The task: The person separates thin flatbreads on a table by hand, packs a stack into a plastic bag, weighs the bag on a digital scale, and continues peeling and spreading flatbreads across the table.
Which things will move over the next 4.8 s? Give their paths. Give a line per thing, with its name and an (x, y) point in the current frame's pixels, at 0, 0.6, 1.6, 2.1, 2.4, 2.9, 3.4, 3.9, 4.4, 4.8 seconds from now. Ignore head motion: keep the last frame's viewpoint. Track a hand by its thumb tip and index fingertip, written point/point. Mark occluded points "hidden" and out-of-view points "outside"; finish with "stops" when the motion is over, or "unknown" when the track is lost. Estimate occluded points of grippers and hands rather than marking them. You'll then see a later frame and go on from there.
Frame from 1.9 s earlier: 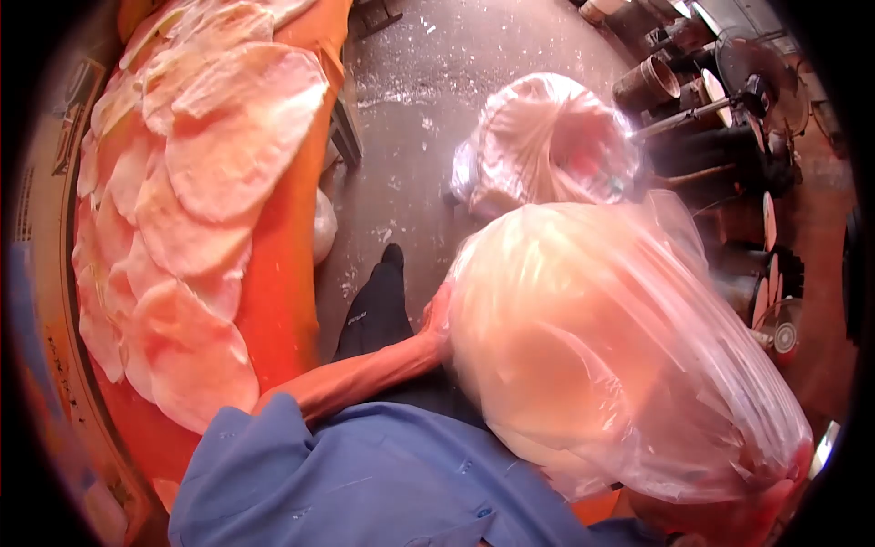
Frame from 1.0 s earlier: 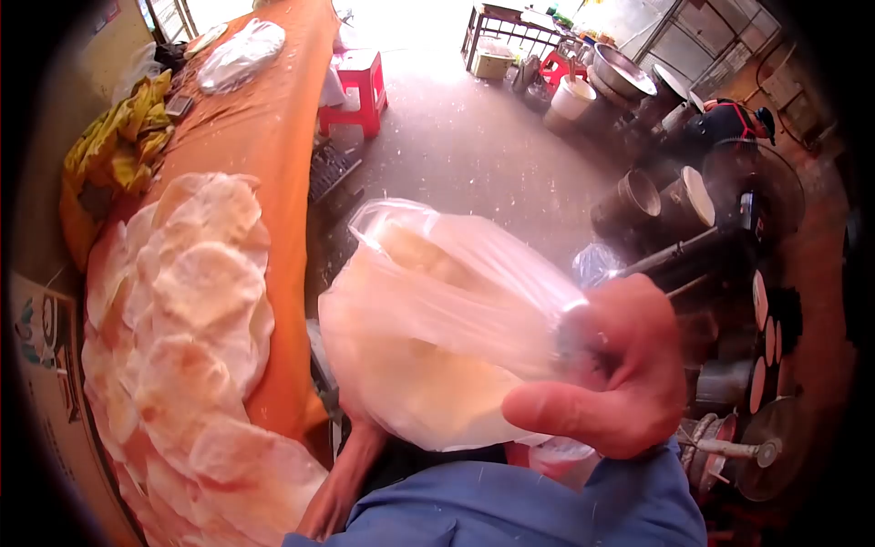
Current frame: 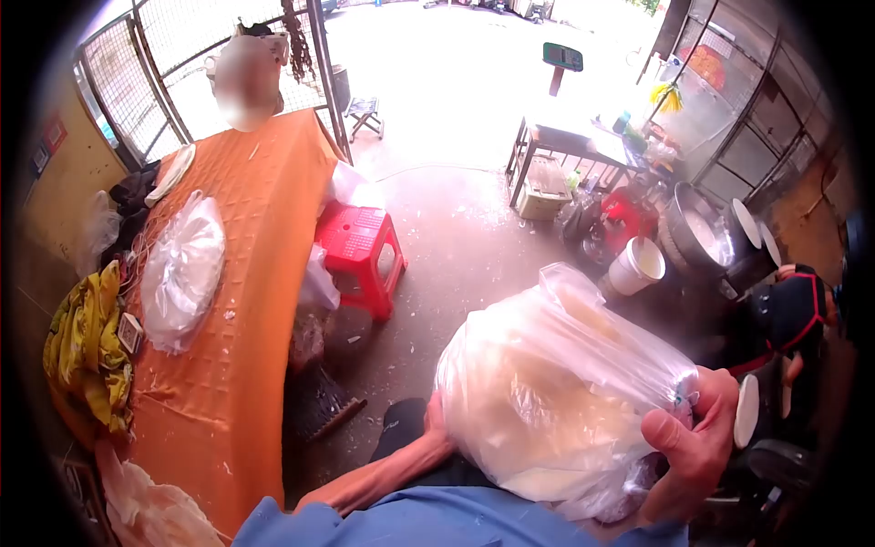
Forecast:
clear plastic bag of flatbreads: (554, 394) (590, 185) (584, 87) (573, 82) (561, 47) (568, 46) (574, 89) (578, 90) (581, 78) (574, 88)
left hand: (445, 380)/(472, 378) (518, 194)/(536, 199) (536, 105)/(545, 111) (537, 97)/(545, 101) (519, 92)/(520, 97) (567, 49)/(566, 48) (552, 88)/(547, 83) (559, 89)/(559, 84) (542, 61)/(537, 61) (565, 75)/(569, 70)
right hand: (655, 415)/(672, 374) (627, 94)/(637, 107) (590, 33)/(596, 42) (570, 29)/(576, 36) (578, 27)/(591, 38) (585, 31)/(587, 36) (590, 131)/(594, 131) (595, 130)/(598, 130) (614, 94)/(618, 90) (604, 84)/(607, 85)

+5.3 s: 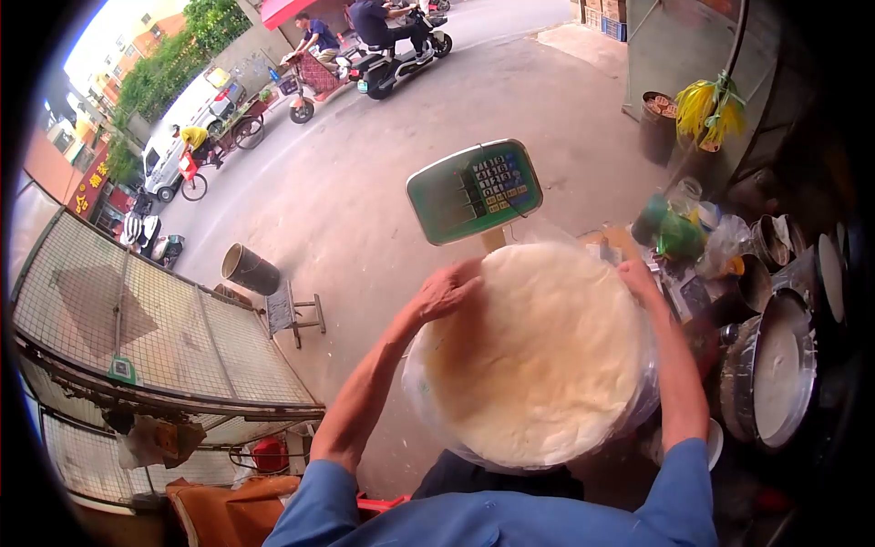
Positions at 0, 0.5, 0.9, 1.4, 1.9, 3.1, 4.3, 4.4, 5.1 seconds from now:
left hand: (476, 285)/(481, 262) (428, 319)/(433, 317) (429, 357)/(436, 350) (473, 471)/(471, 471) outside outside unknown
right hand: (607, 273)/(612, 280) (640, 387)/(635, 396) (610, 496)/(602, 494) outside outside outside unknown

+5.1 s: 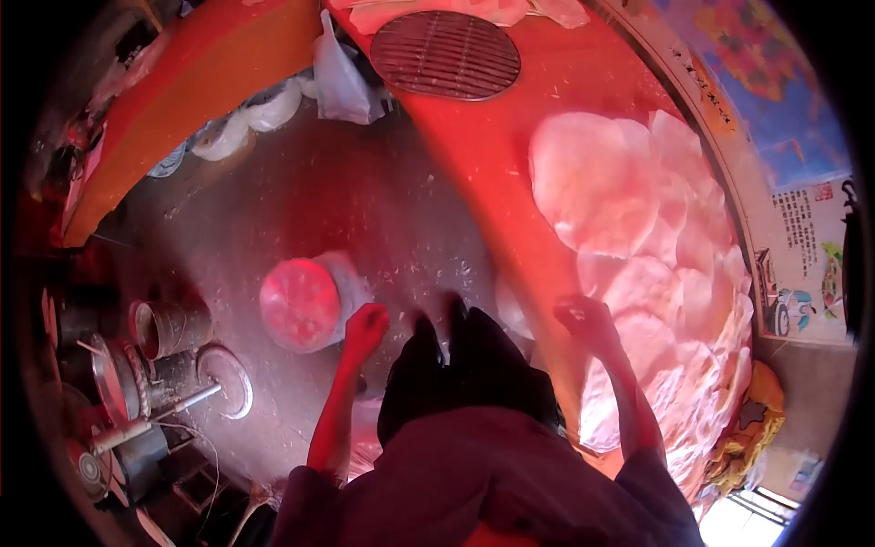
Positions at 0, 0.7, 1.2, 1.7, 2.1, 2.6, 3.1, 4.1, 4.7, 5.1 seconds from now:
round slatted metal rack: (446, 56) (436, 23) (556, 73) (527, 21) stops
left hand: (385, 318)/(384, 312) (385, 63)/(386, 65) (397, 29)/(403, 31) (350, 9)/(358, 16) outside outside (371, 7)/(380, 11) outside/(367, 2) outside/(363, 1) (351, 6)/(352, 9)
right hand: (560, 311)/(561, 304) (494, 92)/(492, 104) (595, 115)/(589, 114) outside outside outside (395, 3)/outside (376, 2)/outside outside (390, 5)/(390, 3)

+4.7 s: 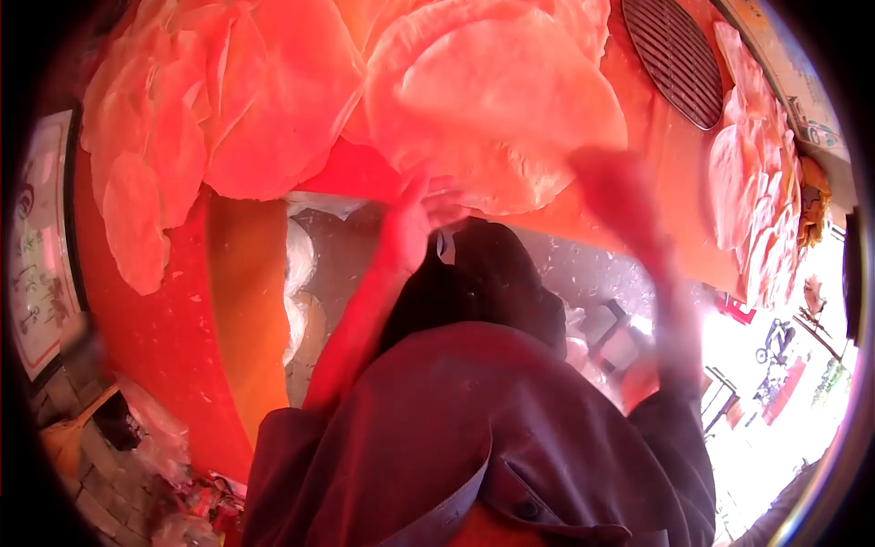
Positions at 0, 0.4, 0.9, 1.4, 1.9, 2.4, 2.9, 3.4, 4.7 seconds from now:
stack of thin round flatbreads: (509, 89) (519, 75) (494, 98) (490, 85) (636, 68) (511, 85) (491, 91) (702, 124) (575, 106)
thin round flatbread: hidden hidden hidden hidden hidden hidden hidden (482, 49) (509, 184)
left hand: (414, 175)/(442, 167) (404, 181)/(407, 180) (430, 173)/(449, 168) (427, 167)/(450, 156) (451, 151)/(451, 139) (405, 166)/(402, 169) (415, 142)/(439, 145) (514, 120)/(504, 100) (445, 197)/(443, 196)
right hand: (589, 170)/(582, 167) (542, 164)/(532, 157) (493, 181)/(493, 175) (542, 143)/(535, 138) (657, 87)/(658, 78) (525, 162)/(523, 157) (486, 181)/(489, 156) (747, 153)/(751, 137) (604, 182)/(599, 182)

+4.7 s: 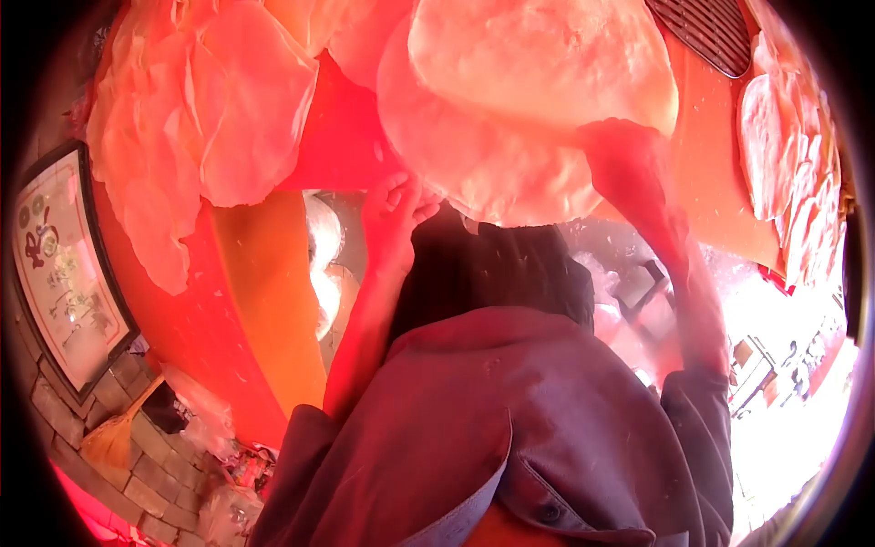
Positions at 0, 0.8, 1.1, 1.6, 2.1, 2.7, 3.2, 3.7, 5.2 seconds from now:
stack of thin round flatbreads: (543, 57) (507, 95) (505, 101) (514, 93) (687, 108) (524, 89) (498, 96) (652, 153) (523, 89)
thin round flatbread: (485, 157) (455, 166) (444, 158) hidden hidden hidden hidden hidden hidden
thin round flatbread: hidden hidden hidden hidden (504, 127) (447, 166) hidden hidden hidden
left hand: (412, 182)/(414, 179) (441, 173)/(446, 162) (449, 163)/(454, 152) (475, 167)/(479, 150) (448, 186)/(453, 175) (430, 184)/(455, 171) (415, 164)/(466, 153) (454, 103)/(454, 76) (422, 165)/(433, 157)
right hand: (592, 148)/(585, 149) (516, 178)/(519, 176) (467, 191)/(489, 156) (499, 184)/(514, 167) (759, 95)/(762, 84) (510, 178)/(515, 170) (489, 209)/(497, 186) (837, 236)/(840, 199) (551, 177)/(549, 178)

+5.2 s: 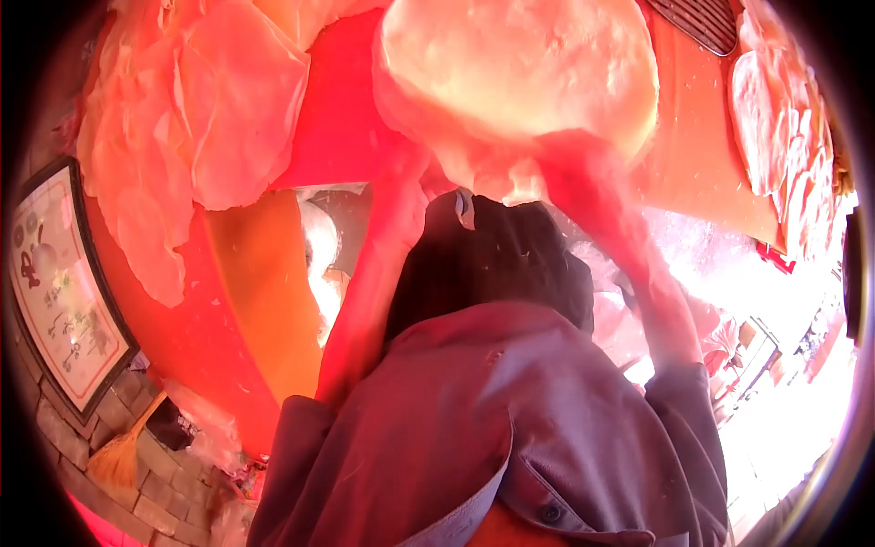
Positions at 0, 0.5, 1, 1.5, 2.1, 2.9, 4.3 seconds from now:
stack of thin round flatbreads: (520, 68) (514, 80) (508, 92) (684, 91) (526, 80) (514, 70) (506, 78)
thin round flatbread: hidden hidden hidden (504, 103) (455, 149) hidden hidden
left hand: (421, 151)/(431, 143) (421, 139)/(426, 127) (459, 150)/(466, 138) (466, 155)/(473, 143) (451, 182)/(459, 160) (453, 161)/(465, 138) (389, 142)/(444, 126)
right hand: (554, 154)/(552, 155) (532, 157)/(536, 159) (490, 176)/(505, 157) (747, 66)/(757, 62) (530, 162)/(537, 158) (550, 136)/(566, 117) (484, 179)/(482, 152)

